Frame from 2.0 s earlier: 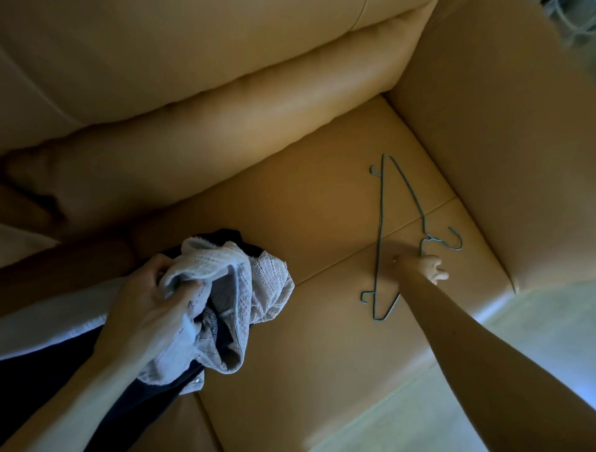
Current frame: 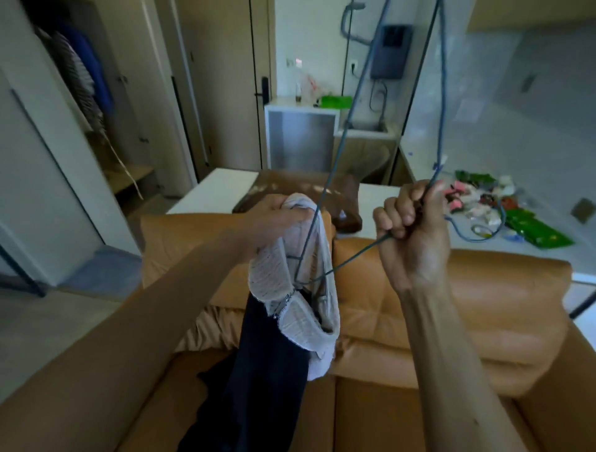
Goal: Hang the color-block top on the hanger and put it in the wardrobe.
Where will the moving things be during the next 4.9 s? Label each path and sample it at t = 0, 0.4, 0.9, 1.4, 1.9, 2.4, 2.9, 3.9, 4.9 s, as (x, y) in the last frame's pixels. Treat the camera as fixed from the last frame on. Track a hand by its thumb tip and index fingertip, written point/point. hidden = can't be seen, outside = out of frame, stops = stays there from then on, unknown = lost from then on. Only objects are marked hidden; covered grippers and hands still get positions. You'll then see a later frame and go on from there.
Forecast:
teal wire hanger: (433, 186) (328, 185) (300, 170) (281, 176) (309, 135) (318, 89) (355, 98) (333, 24) (361, 15)
black and pale pink collared top: (275, 345) (237, 291) (200, 265) (211, 261) (253, 266) (252, 265) (292, 274) (286, 263) (306, 240)
left hand: (309, 213)/(312, 219) (245, 105)/(249, 111) (183, 62)/(197, 64) (192, 45)/(204, 56) (193, 69)/(188, 88) (207, 132)/(203, 137) (191, 41)/(187, 62) (211, 50)/(200, 72) (184, 54)/(193, 92)
right hand: (435, 185)/(413, 203) (331, 181)/(326, 210) (307, 169)/(306, 209) (280, 173)/(300, 205) (279, 138)/(311, 159) (281, 90)/(322, 121) (314, 115)/(350, 140) (387, 109)/(397, 63) (409, 53)/(404, 93)

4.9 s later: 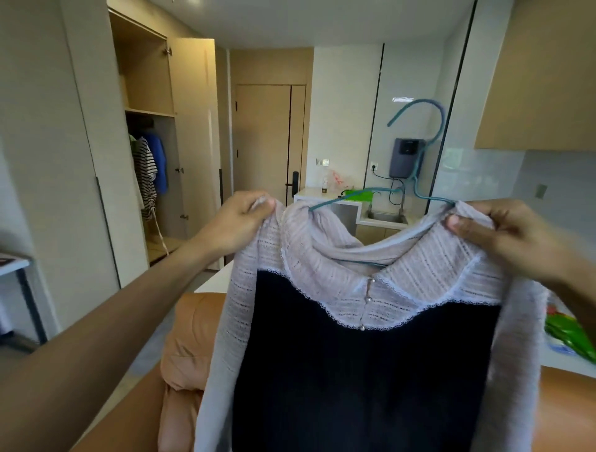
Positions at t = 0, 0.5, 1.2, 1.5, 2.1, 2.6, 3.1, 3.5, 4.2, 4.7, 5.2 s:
teal wire hanger: (410, 185) (388, 207) (384, 189) (343, 157) (333, 143) (283, 173) (220, 142) (162, 45) outside hidden hidden
black and pale pink collared top: (363, 354) (360, 349) (340, 358) (332, 335) (319, 329) (272, 356) (234, 369) (225, 380) outside hidden hidden
left hand: (273, 195)/(272, 218) (274, 179)/(267, 213) (297, 208)/(270, 229) (258, 180)/(254, 210) (245, 172)/(238, 205) (201, 204)/(188, 229) (89, 181)/(111, 210) outside unknown
right hand: (450, 215)/(445, 235) (437, 239)/(437, 256) (416, 236)/(423, 251) (455, 212)/(454, 232) (435, 191)/(429, 200) (358, 218)/(356, 237) (332, 194)/(317, 210) (317, 135)/(310, 158) outside unknown

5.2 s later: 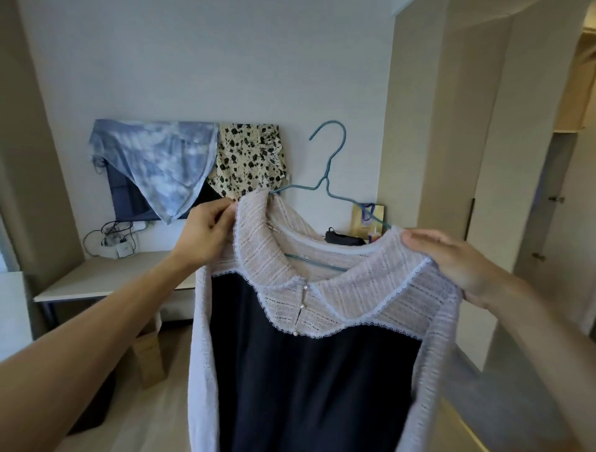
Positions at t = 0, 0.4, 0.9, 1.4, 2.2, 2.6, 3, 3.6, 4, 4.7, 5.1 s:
teal wire hanger: (326, 180) (342, 168) (390, 182) (459, 176) (540, 179) (578, 174) (581, 169) (552, 155) (524, 148) (491, 145) (485, 150)
black and pale pink collared top: (312, 354) (337, 268) (386, 254) (446, 248) (536, 234) (575, 228) (582, 209) (559, 181) (534, 171) (503, 170) (497, 176)
left hand: (240, 204)/(235, 226) (285, 200)/(285, 200) (357, 197)/(360, 202) (426, 194)/(431, 197) (517, 200)/(523, 202) (556, 193)/(561, 193) (572, 192)/(577, 192) (545, 180)/(546, 180) (523, 165)/(525, 166) (506, 159)/(505, 161) (502, 163)/(502, 164)
right hand: (394, 237)/(385, 250) (379, 185)/(373, 196) (416, 199)/(411, 202) (471, 199)/(466, 205) (551, 196)/(544, 198) (591, 188)/(587, 196) (595, 181)/(592, 182) (561, 163)/(558, 164) (527, 154)/(525, 155) (490, 150)/(488, 153) (484, 155)/(479, 158)

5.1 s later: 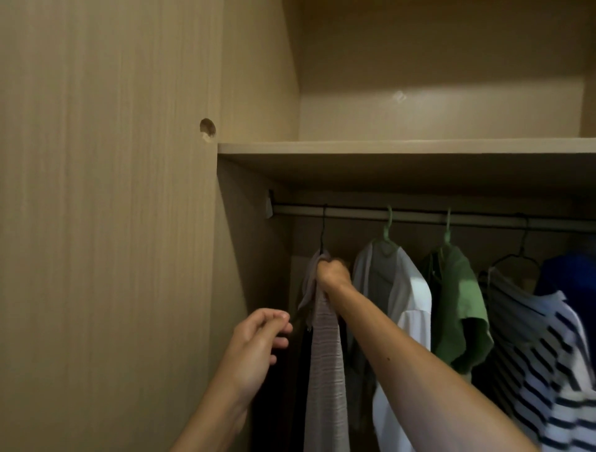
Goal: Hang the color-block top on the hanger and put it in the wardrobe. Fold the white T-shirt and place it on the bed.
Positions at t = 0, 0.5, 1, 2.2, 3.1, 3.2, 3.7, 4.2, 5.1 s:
black and pale pink collared top: (321, 359) (307, 418) (307, 418) hidden hidden hidden hidden hidden hidden
left hand: (281, 312)/(292, 316) (268, 348)/(278, 350) outside unknown
right hand: (324, 256)/(322, 263) (321, 279)/(329, 282) outside unknown

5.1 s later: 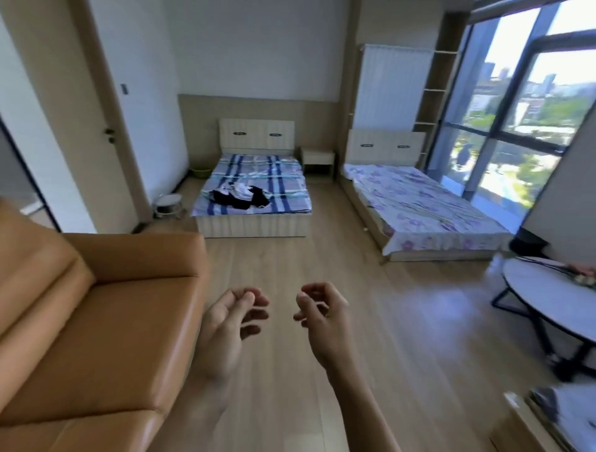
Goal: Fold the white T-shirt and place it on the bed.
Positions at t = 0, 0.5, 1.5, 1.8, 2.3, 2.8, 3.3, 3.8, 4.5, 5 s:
left hand: (249, 294)/(263, 295) (228, 174)/(237, 174) (210, 121)/(214, 122) (200, 125)/(201, 127) (183, 123)/(185, 124) (172, 118)/(174, 122) (171, 119)/(173, 120) (185, 118)/(187, 120) (214, 121)/(213, 121) (217, 131)/(217, 132)
right hand: (300, 295)/(300, 294) (255, 182)/(255, 182) (224, 128)/(223, 129) (211, 131)/(211, 131) (193, 128)/(192, 128) (180, 126)/(180, 126) (182, 127)/(182, 127) (195, 125)/(195, 125) (218, 127)/(219, 126) (219, 137)/(219, 137)

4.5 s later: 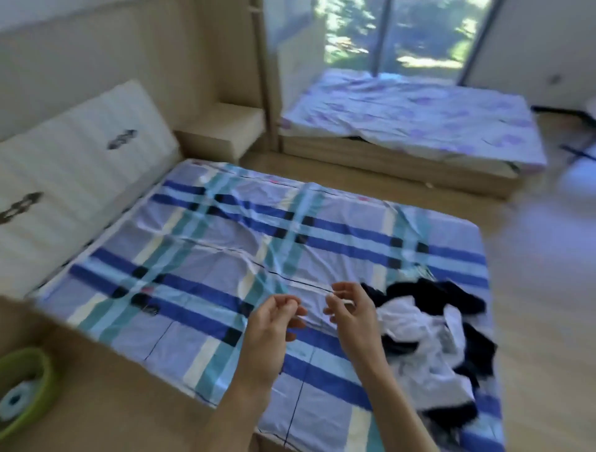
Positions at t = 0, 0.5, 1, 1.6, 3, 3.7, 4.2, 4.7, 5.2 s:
white T-shirt: (405, 322) (405, 322) (405, 322) (405, 322) (399, 318) (396, 326) (402, 332) (322, 339) (309, 338)
left hand: (290, 301)/(301, 306) (360, 316)/(367, 323) (370, 328)/(375, 331) (355, 333)/(358, 336) (345, 370)/(348, 370) (331, 357)/(332, 359) (326, 369)/(328, 367) (313, 358)/(315, 336) (281, 321)/(289, 325)
right hand: (328, 294)/(330, 290) (399, 328)/(402, 325) (398, 337)/(400, 335) (379, 327)/(385, 325) (405, 346)/(407, 331) (394, 340)/(407, 324) (410, 334)/(414, 332) (327, 337)/(335, 336) (312, 345)/(324, 339)

